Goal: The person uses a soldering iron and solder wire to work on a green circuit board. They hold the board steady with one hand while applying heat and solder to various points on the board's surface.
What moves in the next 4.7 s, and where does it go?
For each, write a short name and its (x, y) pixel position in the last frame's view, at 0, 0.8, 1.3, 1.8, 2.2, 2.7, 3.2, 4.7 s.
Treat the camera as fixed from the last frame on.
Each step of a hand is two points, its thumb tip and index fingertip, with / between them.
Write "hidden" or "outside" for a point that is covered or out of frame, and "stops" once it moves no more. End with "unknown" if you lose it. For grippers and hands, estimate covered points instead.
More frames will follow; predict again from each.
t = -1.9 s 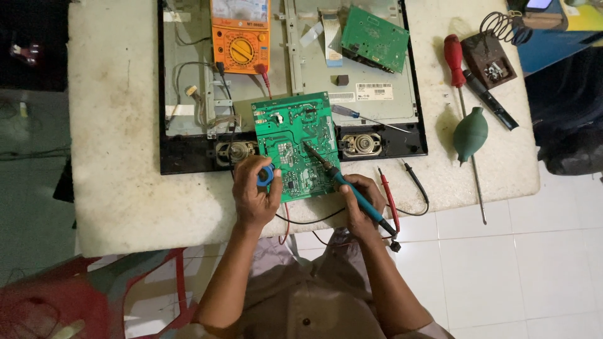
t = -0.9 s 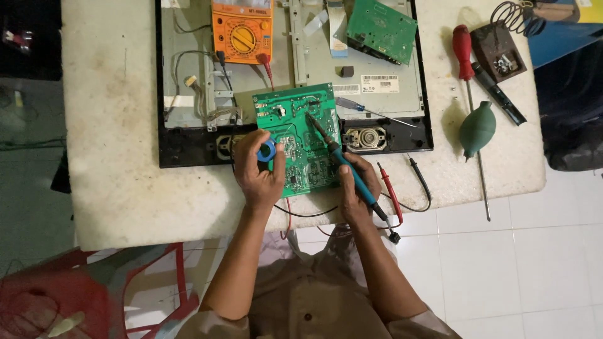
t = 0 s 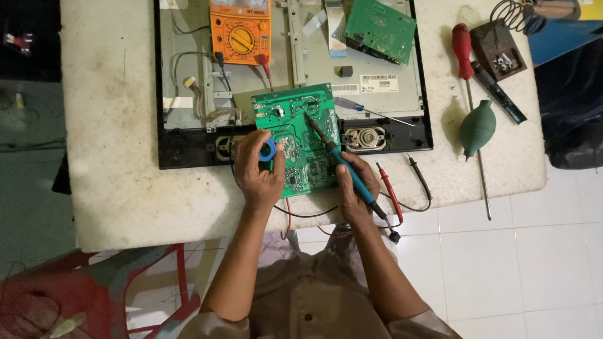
teal-handled soldering iron: (346, 166) (346, 167) (351, 174) (350, 173) (350, 173) (351, 172) (351, 176) (354, 176)

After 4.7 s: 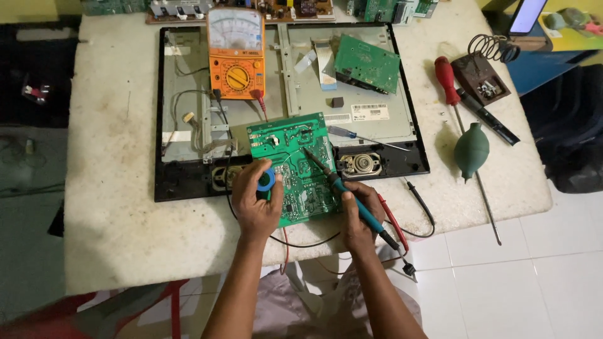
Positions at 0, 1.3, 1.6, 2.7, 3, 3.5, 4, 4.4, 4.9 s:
left hand: (278, 174)/(269, 161) (279, 174)/(269, 161) (283, 175)/(272, 161) (286, 175)/(275, 160) (288, 175)/(274, 159) (287, 175)/(275, 160) (291, 181)/(274, 179) (288, 181)/(280, 177) (290, 181)/(281, 178)

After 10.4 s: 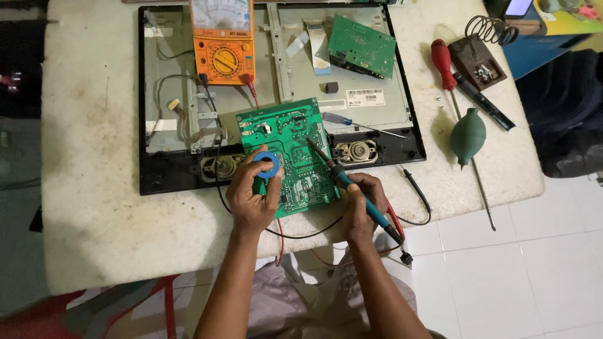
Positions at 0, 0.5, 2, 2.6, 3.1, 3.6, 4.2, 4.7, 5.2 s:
teal-handled soldering iron: (355, 190) (355, 190) (365, 195) (361, 199) (373, 199) (364, 205) stops
blue solder wire spool: (266, 165) (265, 165) (266, 211) (288, 215) (266, 192) (283, 186) (281, 181) stops
left hand: (280, 171)/(272, 166) (281, 171)/(273, 168) (286, 201)/(276, 192) (312, 206)/(301, 209) (289, 174)/(276, 186) (298, 168)/(289, 177) (293, 169)/(286, 173) (293, 169)/(283, 172) (292, 169)/(282, 170)
right hand: (353, 186)/(353, 178) (351, 185)/(352, 178) (354, 191)/(355, 174) (337, 197)/(349, 187) (371, 198)/(366, 180) (356, 201)/(360, 188) (355, 198)/(356, 187) stops

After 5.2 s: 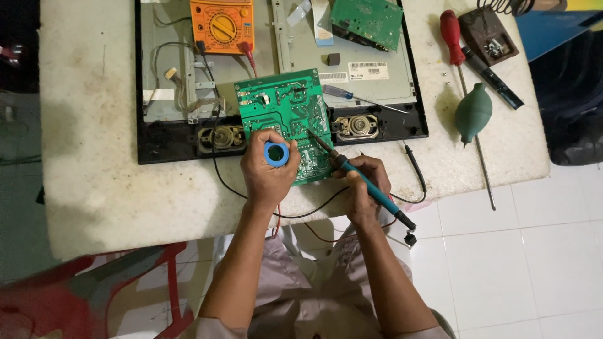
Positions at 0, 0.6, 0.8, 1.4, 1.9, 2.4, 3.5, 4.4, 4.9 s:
blue solder wire spool: (275, 153) (273, 155) (273, 155) (270, 155) (270, 155) (271, 155) (263, 159) (266, 160) (278, 161)
left hand: (289, 142)/(279, 142) (287, 144)/(277, 145) (288, 144)/(277, 145) (283, 143)/(273, 145) (284, 146)/(271, 149) (283, 146)/(271, 151) (278, 147)/(265, 156) (282, 149)/(271, 157) (295, 148)/(282, 155)
right hand: (349, 173)/(350, 162) (346, 173)/(348, 163) (346, 172)/(347, 163) (345, 174)/(347, 165) (344, 173)/(345, 164) (343, 173)/(343, 164) (335, 172)/(336, 163) (335, 173)/(337, 163) (353, 180)/(361, 176)

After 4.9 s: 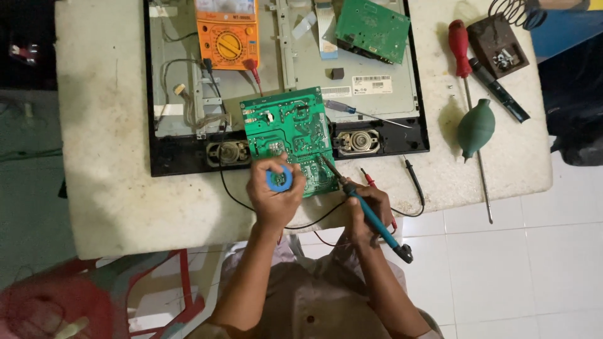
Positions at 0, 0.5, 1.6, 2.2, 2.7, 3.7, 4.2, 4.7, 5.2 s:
blue solder wire spool: (279, 179) (291, 178) stops

